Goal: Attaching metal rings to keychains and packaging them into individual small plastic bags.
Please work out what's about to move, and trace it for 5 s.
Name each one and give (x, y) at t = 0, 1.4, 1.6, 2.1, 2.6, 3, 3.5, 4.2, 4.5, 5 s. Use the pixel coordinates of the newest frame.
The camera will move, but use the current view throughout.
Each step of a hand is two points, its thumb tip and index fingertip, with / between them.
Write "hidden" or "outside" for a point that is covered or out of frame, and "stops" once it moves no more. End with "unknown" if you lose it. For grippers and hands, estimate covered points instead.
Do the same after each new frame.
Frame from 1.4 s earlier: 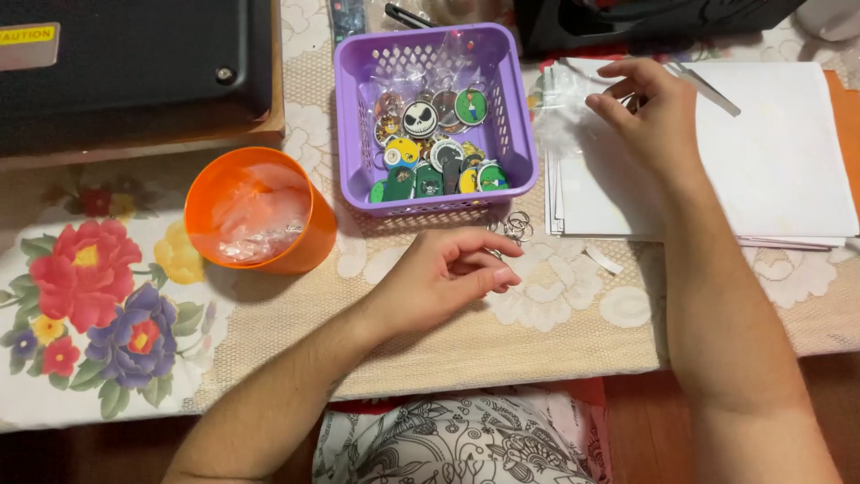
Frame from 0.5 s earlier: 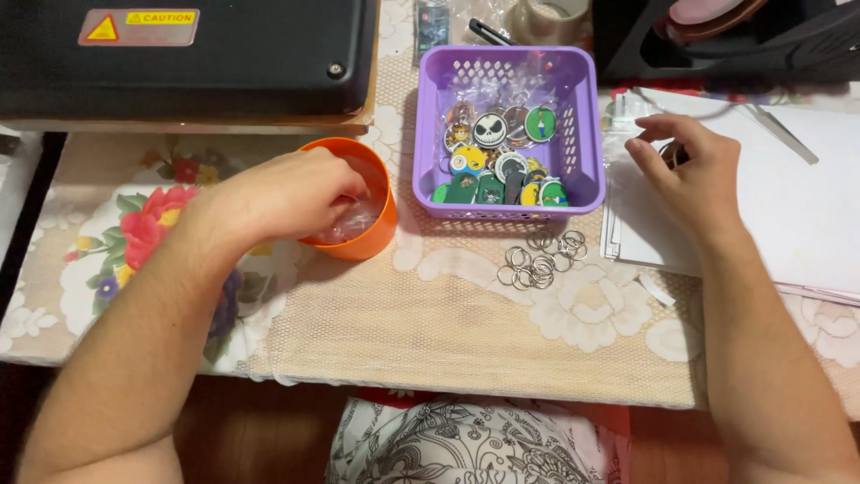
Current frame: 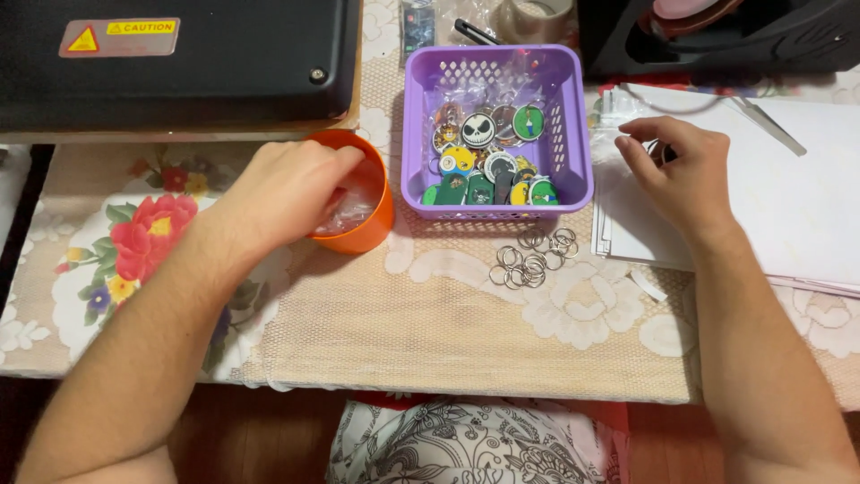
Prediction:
round black and red keychain: (660, 152) (610, 226) (629, 201) (664, 171) (691, 147) (692, 147) (690, 148) (657, 165) (625, 211) (611, 207)
small clear plastic bag: (343, 208) (556, 216) (571, 186) (626, 137) (620, 142) stops
small clear plastic bag: hidden hidden hidden hidden hidden (335, 204) (342, 215) (471, 134) (562, 260) (547, 239)
left hand: (331, 190)/(334, 178) (550, 240)/(543, 233) (549, 220)/(550, 211) (463, 184)/(475, 185) (306, 211)/(287, 220) (290, 189)/(283, 210) (319, 203)/(318, 209) (408, 110)/(436, 103) (533, 213)/(543, 181) (542, 193)/(549, 187)
right hand: (623, 138)/(624, 134) (555, 212)/(550, 223) (578, 180)/(575, 188) (646, 121)/(659, 116) (658, 124)/(661, 124) (664, 124)/(662, 127) (661, 127)/(659, 132) (615, 143)/(616, 143) (612, 227)/(565, 169) (556, 201)/(561, 204)

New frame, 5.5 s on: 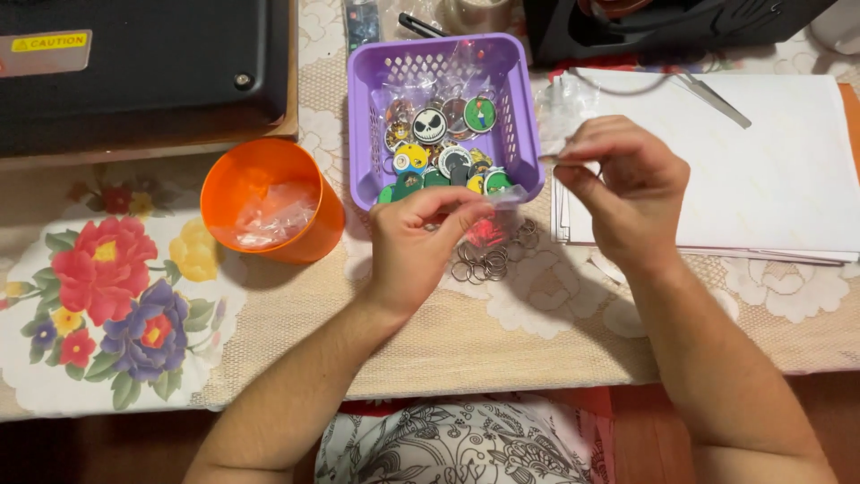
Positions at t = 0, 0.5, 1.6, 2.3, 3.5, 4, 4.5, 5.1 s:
round black and red keychain: (543, 204) (528, 216) (483, 238) (489, 124) hidden hidden (477, 123) (477, 123)
small clear plastic bag: (489, 218) (495, 231) (482, 223) (480, 92) (474, 73) stops
yellow patterned keychain: hidden hidden hidden hidden hidden (476, 144) (479, 204) (497, 215)
left hand: (493, 208)/(486, 198) (488, 214)/(492, 211) (483, 198)/(494, 186) (520, 267)/(508, 275) (520, 273)/(514, 276) (517, 263)/(506, 274) (493, 210)/(480, 205) (495, 219)/(489, 208)
right hand: (552, 166)/(571, 150) (514, 212)/(522, 204) (499, 219)/(506, 170) (495, 84)/(499, 68) (488, 152)/(482, 151) (496, 137)/(484, 136) (498, 229)/(501, 214) (530, 250)/(529, 242)

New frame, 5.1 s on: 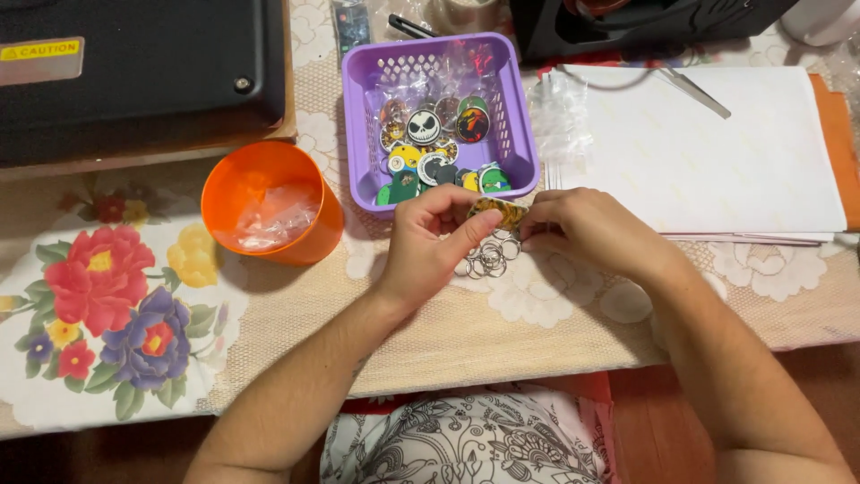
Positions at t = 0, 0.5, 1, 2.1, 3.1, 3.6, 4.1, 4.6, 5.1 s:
yellow patterned keychain: (497, 211) (468, 222) (467, 228) (480, 219) (468, 223) (470, 232) (472, 233) (471, 234) (463, 249)
metal split ring: (521, 238) (516, 218) (515, 209) (522, 219) (492, 222) (493, 224) (496, 230) (495, 232) (489, 242)
left hand: (496, 215)/(489, 205) (477, 233)/(474, 212) (482, 228)/(487, 222) (469, 223)/(451, 214) (483, 226)/(489, 212) (488, 236)/(496, 225) (480, 232)/(484, 226) (481, 238)/(485, 229) (480, 259)/(470, 250)
right hand: (528, 244)/(527, 236) (529, 223)/(528, 231) (528, 208)/(514, 218) (534, 214)/(520, 228) (500, 220)/(490, 212) (501, 228)/(497, 222) (504, 229)/(498, 228) (505, 228)/(500, 227) (499, 238)/(492, 237)

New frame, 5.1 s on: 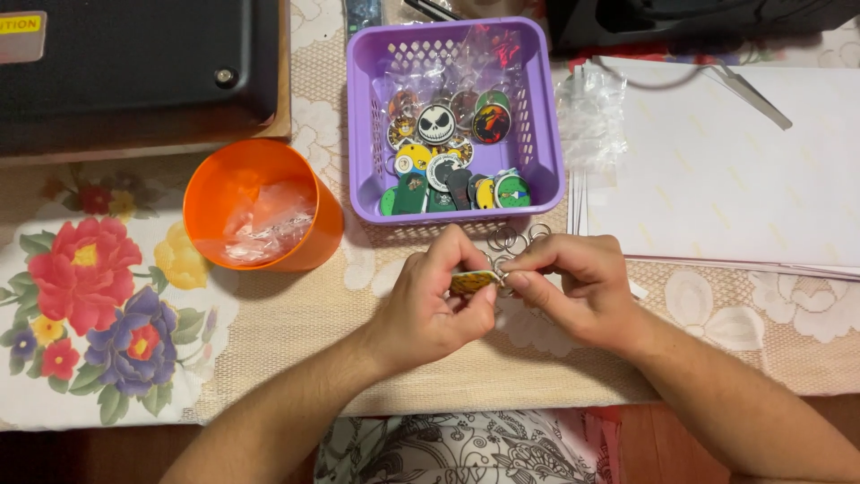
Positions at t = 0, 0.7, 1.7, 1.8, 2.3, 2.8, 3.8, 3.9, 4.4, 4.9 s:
yellow patterned keychain: (472, 281) (493, 272) (473, 252) (474, 252) (496, 274) (527, 235) (621, 153) (626, 158) (645, 168) (669, 181)
metal split ring: (501, 276) (502, 262) (499, 262) (500, 265) (502, 255) hidden hidden hidden hidden hidden
small clear plastic bag: hidden hidden hidden hidden hidden hidden (588, 138) (587, 141) (595, 145) (633, 97)
left hand: (491, 294)/(480, 282) (500, 270)/(497, 265) (501, 260)/(494, 238) (500, 260)/(496, 237) (511, 287)/(511, 279) (532, 318)/(530, 284) (520, 299)/(520, 288) (518, 299)/(519, 291) (517, 296)/(518, 289) (514, 293)/(519, 271)
right hand: (514, 272)/(505, 270) (506, 256)/(504, 248) (496, 256)/(482, 245) (502, 254)/(490, 250) (509, 252)/(507, 269) (538, 214)/(525, 219) (585, 140)/(582, 138) (586, 142)/(581, 145) (601, 130)/(596, 124) (668, 99)/(644, 99)

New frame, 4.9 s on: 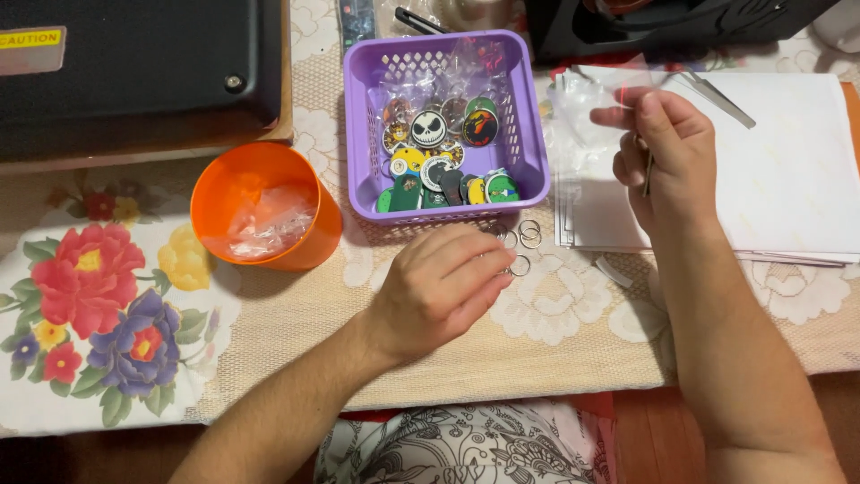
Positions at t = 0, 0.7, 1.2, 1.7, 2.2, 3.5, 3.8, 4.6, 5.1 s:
yellow patterned keychain: (648, 172) (665, 148) (677, 131) (542, 253) (554, 250) (509, 245) (508, 248) (534, 229) (547, 234)
small clear plastic bag: (611, 97) (499, 198) (487, 219) (496, 231) (481, 252) (483, 276) (476, 281) (472, 273) (493, 251)
small clear zip bag: hidden (579, 140) (607, 142) stops
left hand: (508, 278)/(512, 256) (467, 223)/(478, 215) (468, 226)/(469, 209) (472, 257)/(491, 239) (485, 246)/(492, 204) (487, 257)/(497, 259) (479, 252)/(492, 254) (475, 243)/(493, 250) (487, 250)/(494, 239)
right hand: (642, 97)/(621, 99) (597, 130)/(596, 141) (633, 96)/(638, 104) (494, 250)/(486, 254) (502, 249)/(497, 253) (526, 249)/(497, 214) (514, 248)/(507, 227) (544, 223)/(543, 207) (568, 234)/(560, 218)

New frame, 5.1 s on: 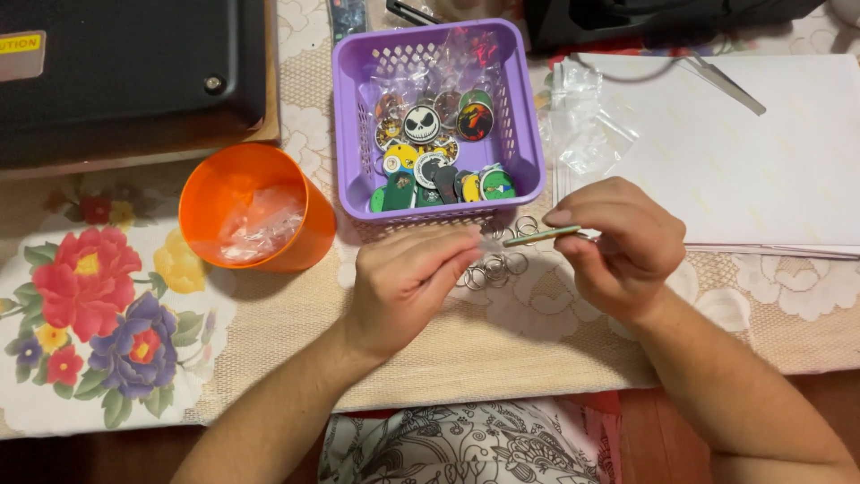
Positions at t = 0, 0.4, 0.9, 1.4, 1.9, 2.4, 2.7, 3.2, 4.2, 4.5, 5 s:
yellow patterned keychain: (540, 235) (531, 259) (499, 256) (484, 251) (471, 260) (520, 222) (474, 142) (467, 127) (467, 127) hidden hidden
small clear plastic bag: (484, 253) (491, 255) (485, 268) (482, 256) (482, 253) (520, 210) (476, 119) (469, 102) (469, 102) hidden hidden
left hand: (479, 252)/(485, 241) (480, 258)/(483, 250) (493, 261)/(501, 241) (481, 248)/(492, 218) (476, 239)/(489, 210) (484, 249)/(482, 250) (496, 271)/(495, 282) (492, 263)/(490, 273) (500, 279)/(485, 290) (495, 285)/(491, 291) (497, 270)/(490, 284)
right hand: (561, 235)/(553, 218) (546, 262)/(544, 241) (500, 264)/(513, 256) (497, 250)/(498, 232) (497, 255)/(504, 221) (537, 180)/(545, 171) (483, 101)/(489, 104) (541, 79)/(554, 50) (269, 194)/(267, 189) (405, 174)/(405, 164) (410, 183)/(413, 164)

